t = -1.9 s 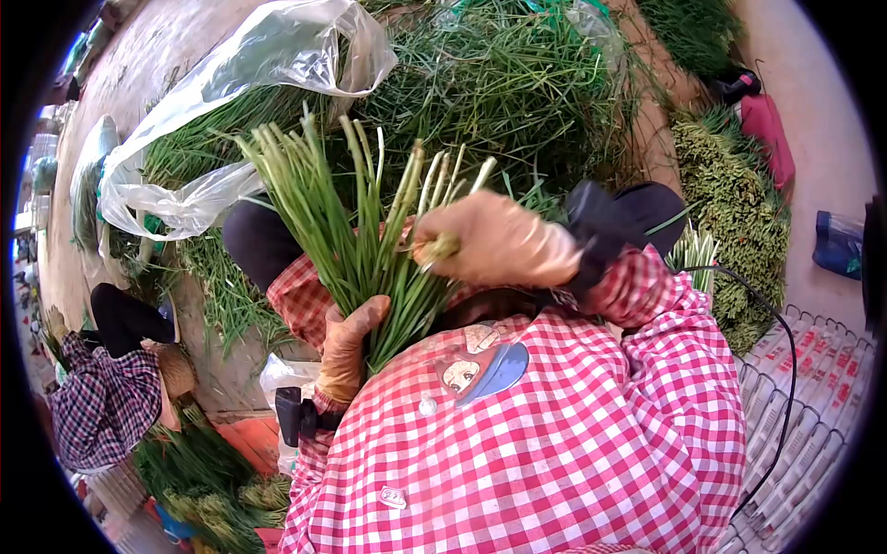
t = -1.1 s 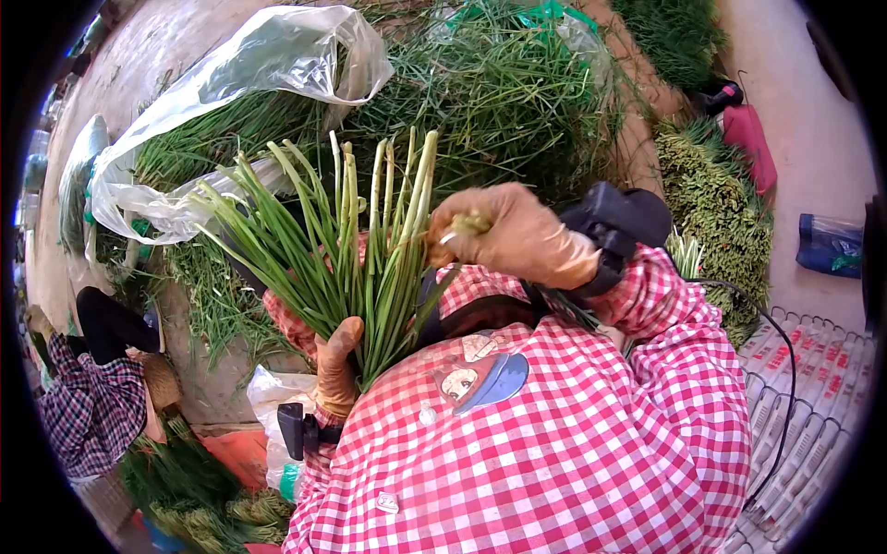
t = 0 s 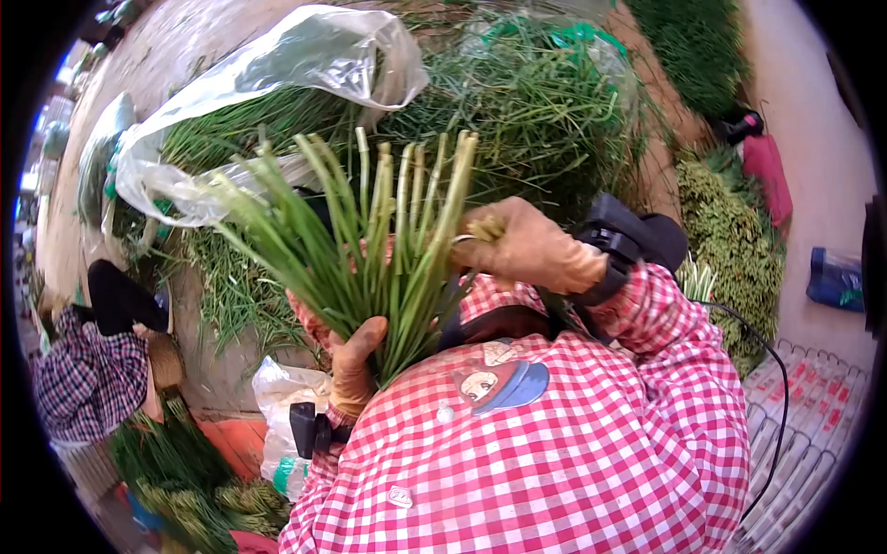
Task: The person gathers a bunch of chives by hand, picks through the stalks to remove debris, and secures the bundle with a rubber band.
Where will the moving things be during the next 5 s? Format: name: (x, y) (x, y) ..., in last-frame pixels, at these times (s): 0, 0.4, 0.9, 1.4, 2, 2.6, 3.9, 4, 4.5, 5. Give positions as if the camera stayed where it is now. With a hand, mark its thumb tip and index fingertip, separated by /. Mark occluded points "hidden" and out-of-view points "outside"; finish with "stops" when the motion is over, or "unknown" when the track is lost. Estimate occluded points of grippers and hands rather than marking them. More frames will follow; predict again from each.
bunch of green chives: (363, 263) (362, 259) (348, 260) (360, 257) (375, 249) (423, 223) (437, 218) (439, 226) (444, 255) (460, 255)
small handful of green chives: (485, 230) (605, 153) (440, 257) (454, 201) (680, 156) hidden hidden hidden (598, 109) (533, 134)
left hand: (380, 321)/(374, 288) (371, 315)/(371, 286) (373, 316)/(368, 284) (385, 318)/(382, 292) (387, 318)/(364, 284) (437, 315)/(440, 298) (432, 315)/(439, 302) (430, 320)/(438, 305) (435, 322)/(441, 313) (446, 328)/(448, 308)
right hand: (452, 254)/(451, 255) (594, 65)/(593, 52) (425, 272)/(427, 245) (429, 194)/(420, 163) (522, 154)/(525, 120) (468, 275)/(466, 270) (479, 269)/(464, 250) (488, 258)/(476, 242) (565, 100)/(577, 95) (487, 135)/(480, 114)

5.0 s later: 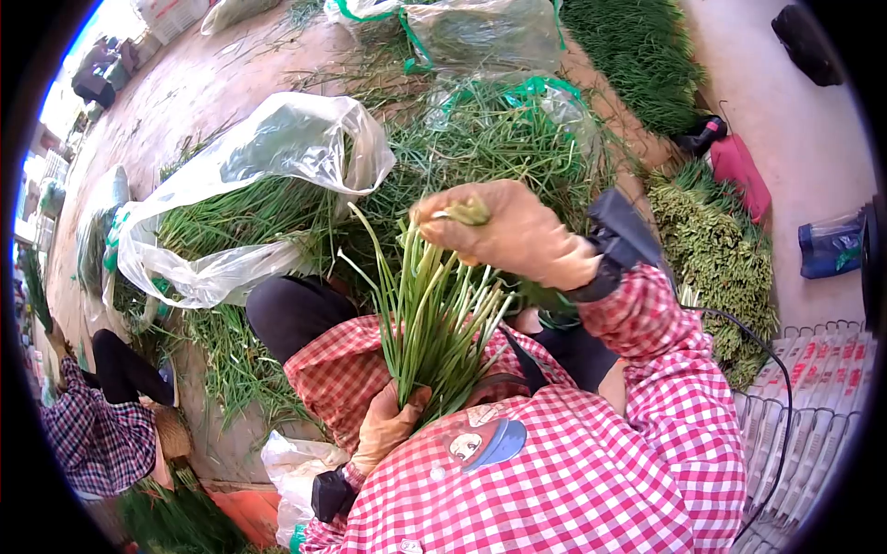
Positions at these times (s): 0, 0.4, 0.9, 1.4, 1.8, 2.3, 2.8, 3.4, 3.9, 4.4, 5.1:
bunch of green chives: (432, 325) (436, 325) (441, 332) (434, 332) (429, 332) (419, 341) (416, 341) (431, 341) stops
small handful of green chives: (471, 215) (530, 68) (423, 214) (572, 214) (491, 234) (602, 251) (420, 268) (441, 268) (563, 199) (432, 207) (560, 192)
left hand: (427, 391)/(429, 374) (426, 391)/(427, 376) (418, 392)/(426, 379) (418, 392)/(428, 379) (414, 390)/(420, 377) (382, 375)/(407, 387) (379, 380)/(388, 371) (390, 381)/(405, 377) (397, 391)/(413, 383) (404, 396)/(411, 387) (397, 387)/(405, 375)
right hand: (429, 224)/(425, 203) (507, 85)/(523, 72) (417, 227)/(436, 221) (479, 115)/(496, 121) (457, 259)/(472, 263) (530, 129)/(537, 137) (434, 264)/(431, 264) (438, 281)/(448, 267) (496, 74)/(485, 77) (442, 247)/(440, 239) (478, 82)/(503, 90)

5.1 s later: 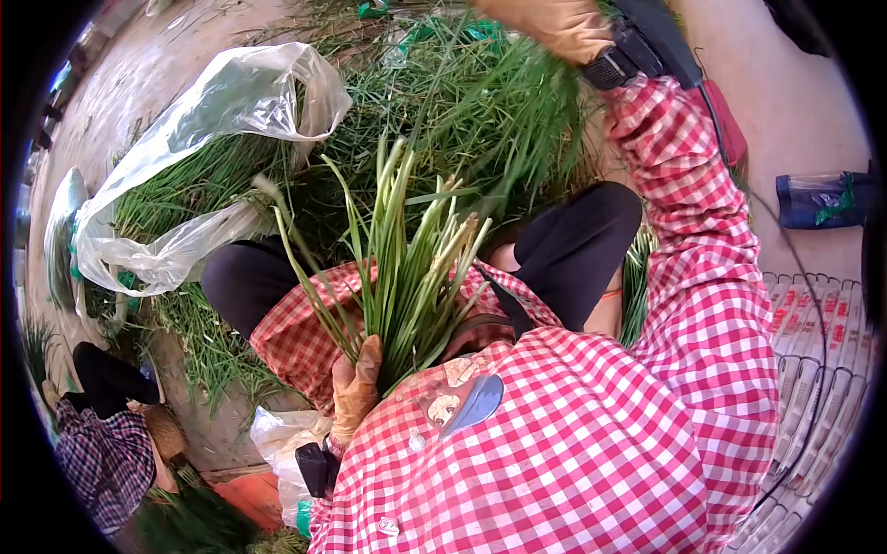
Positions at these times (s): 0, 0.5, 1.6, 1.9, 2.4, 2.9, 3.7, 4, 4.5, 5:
bunch of green chives: (409, 284) (407, 282) (392, 292) (402, 284) (416, 290) (397, 288) (378, 283) (369, 278) (357, 267) (400, 227)
small handful of green chives: (541, 111) (427, 206) (453, 242) (574, 193) (354, 193) (570, 187) (584, 230) (643, 214) (495, 280) hidden
left hand: (372, 346)/(379, 331) (377, 343)/(378, 328) (359, 350)/(367, 336) (373, 351)/(380, 334) (377, 345)/(385, 332) (321, 325)/(354, 310) (321, 334)/(360, 309) (318, 346)/(364, 315) (355, 349)/(369, 313) (379, 303)/(410, 292)
right hand: outside/(472, 4) (434, 233)/(444, 212) (417, 275)/(434, 285) (465, 126)/(480, 130) (373, 213)/(386, 197) (554, 204)/(563, 205) (611, 128)/(579, 143) (746, 109)/(722, 114) (418, 214)/(388, 213) (388, 166)/(350, 141)

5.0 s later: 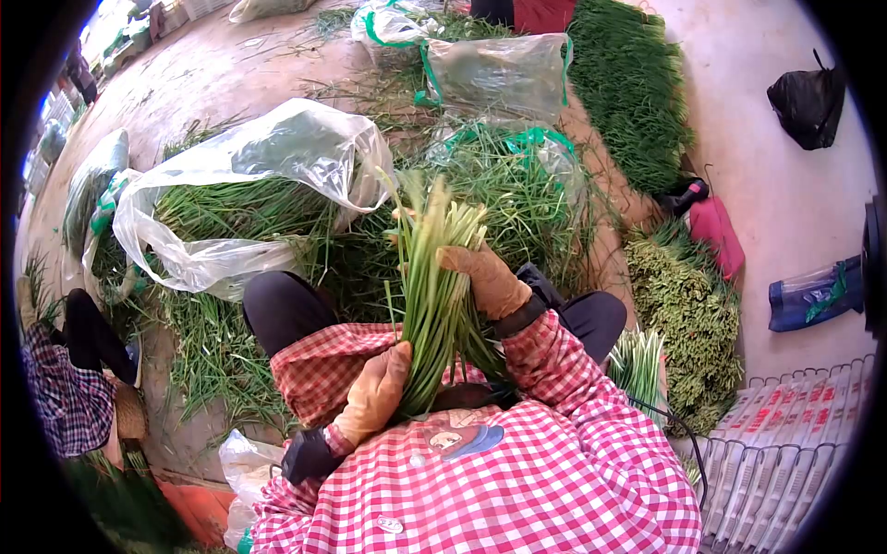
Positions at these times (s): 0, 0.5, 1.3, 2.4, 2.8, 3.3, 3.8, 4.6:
bunch of green chives: (435, 298) (447, 313) (526, 316) (369, 346) (435, 237) (563, 237) (506, 307) (524, 310)
left hand: (406, 350)/(427, 352) (412, 352)/(429, 341) (511, 337)/(491, 200) (385, 398)/(395, 357) (444, 284)/(412, 227) (406, 250)/(418, 249) (468, 302)/(466, 317) (462, 307)/(472, 312)
right hand: (442, 251)/(412, 224) (445, 259)/(426, 215) (551, 243)/(525, 205) (506, 267)/(506, 230) (425, 263)/(409, 232) (540, 243)/(531, 257) (509, 328)/(486, 316) (533, 304)/(495, 318)

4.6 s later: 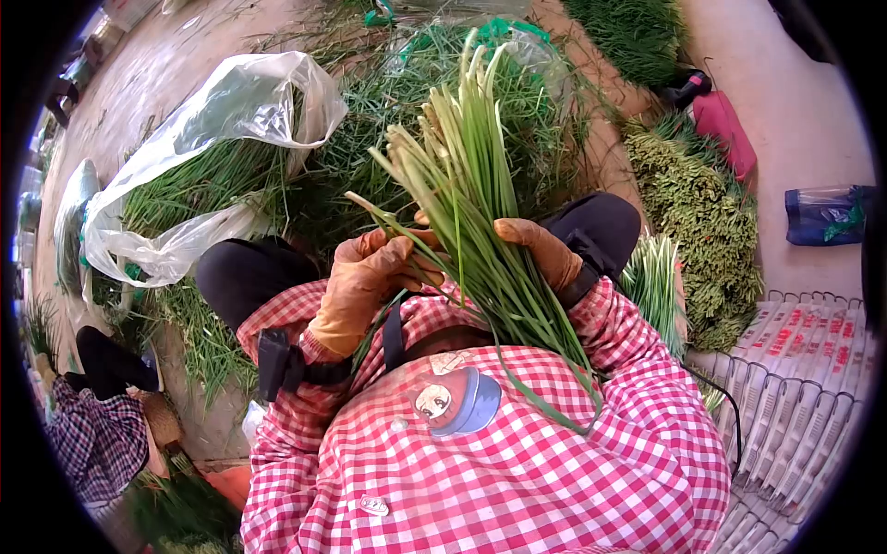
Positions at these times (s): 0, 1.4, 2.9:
bunch of green chives: (485, 229) (463, 224) (445, 222)
left hand: (403, 237)/(423, 240) (372, 245)/(363, 235) (391, 169)/(447, 148)
right hand: (494, 220)/(451, 244) (467, 241)/(442, 232) (464, 227)/(423, 258)

